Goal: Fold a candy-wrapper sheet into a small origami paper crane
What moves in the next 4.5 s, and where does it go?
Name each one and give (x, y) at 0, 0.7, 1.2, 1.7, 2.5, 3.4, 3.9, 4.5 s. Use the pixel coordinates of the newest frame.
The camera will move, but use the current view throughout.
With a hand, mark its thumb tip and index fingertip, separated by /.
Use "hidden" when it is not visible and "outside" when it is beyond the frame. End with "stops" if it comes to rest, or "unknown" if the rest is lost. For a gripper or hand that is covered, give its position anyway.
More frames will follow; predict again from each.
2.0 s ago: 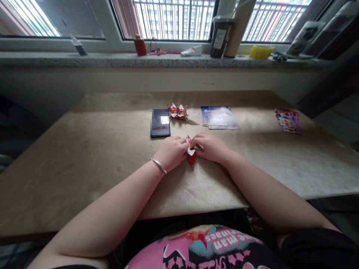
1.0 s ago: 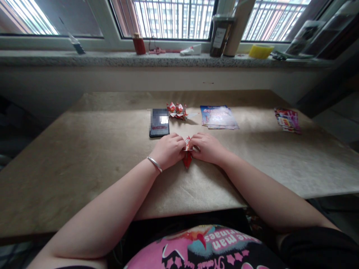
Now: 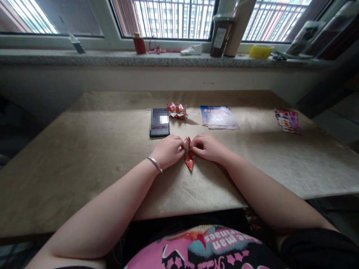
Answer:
right hand: (192, 149)/(194, 152) (192, 148)/(195, 150) (192, 147)/(195, 149) (192, 147)/(192, 145) (190, 147)/(189, 146) (195, 151)/(193, 153) stops

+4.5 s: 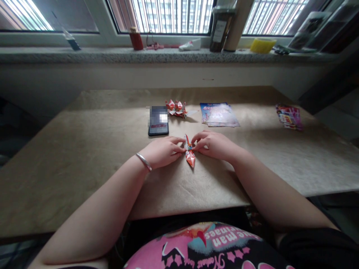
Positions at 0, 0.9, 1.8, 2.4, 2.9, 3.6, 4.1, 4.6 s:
left hand: (181, 153)/(187, 153) (185, 152)/(184, 144) (184, 147)/(185, 146) (188, 157)/(187, 154) (180, 147)/(183, 149) (186, 148)/(185, 143) (185, 150)/(184, 149) (184, 149)/(183, 148)

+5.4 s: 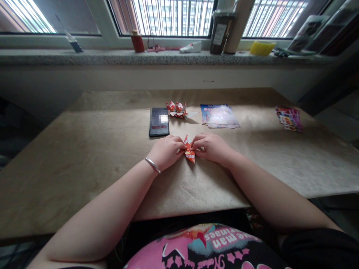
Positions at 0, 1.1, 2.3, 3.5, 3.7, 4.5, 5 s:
red candy-wrapper origami piece: (189, 150) (190, 150) (190, 144) stops
right hand: (194, 152)/(192, 153) (192, 153)/(192, 152) (193, 148)/(195, 151) (191, 145)/(194, 147) (191, 145)/(195, 146) (189, 147)/(187, 143) (189, 148)/(187, 144)

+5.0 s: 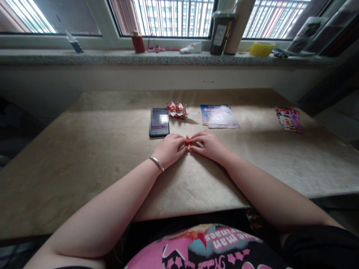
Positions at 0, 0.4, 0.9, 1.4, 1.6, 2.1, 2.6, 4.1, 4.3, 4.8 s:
left hand: (188, 147)/(188, 145) (188, 146)/(188, 147) (185, 153)/(186, 153) (181, 154)/(188, 152) (182, 154)/(186, 152) (179, 155)/(190, 153) (184, 154)/(188, 153) (183, 151)/(185, 149) (185, 151)/(184, 149) (184, 152)/(182, 151)
right hand: (189, 148)/(188, 145) (189, 148)/(188, 145) (192, 150)/(190, 151) (192, 150)/(191, 152) (193, 150)/(190, 153) (196, 150)/(191, 152) (195, 152)/(193, 153) (194, 149)/(190, 150) (192, 151)/(190, 149) (190, 152)/(190, 152)

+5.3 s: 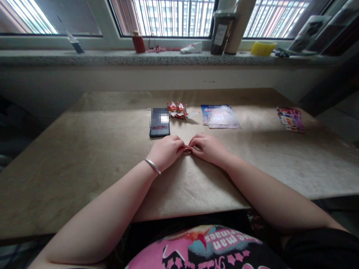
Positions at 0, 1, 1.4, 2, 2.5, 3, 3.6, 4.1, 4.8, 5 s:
left hand: (185, 149)/(182, 150) (184, 148)/(184, 148) (183, 149)/(186, 149) (185, 150)/(183, 152) (178, 148)/(177, 151) (178, 148)/(180, 149) (183, 149)/(184, 149) stops
right hand: (191, 149)/(190, 150) (191, 149)/(191, 148) (191, 150)/(192, 150) (191, 149)/(192, 151) (192, 149)/(192, 150) (192, 148)/(193, 149) (194, 145)/(194, 143) (193, 147)/(193, 147) (193, 146)/(192, 149) (193, 148)/(192, 151)

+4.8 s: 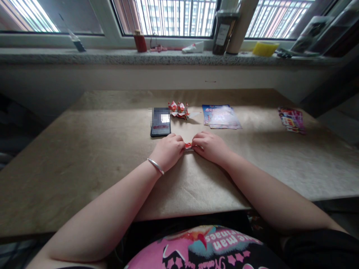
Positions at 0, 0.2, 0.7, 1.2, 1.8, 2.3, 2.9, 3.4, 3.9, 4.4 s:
left hand: (183, 149)/(183, 151) (183, 149)/(182, 152) (185, 150)/(183, 152) (185, 148)/(183, 149) (187, 145)/(184, 147) (188, 138)/(185, 142) (191, 143)/(188, 141) (186, 145)/(189, 144) (189, 140)/(190, 143) (189, 146)/(189, 149)

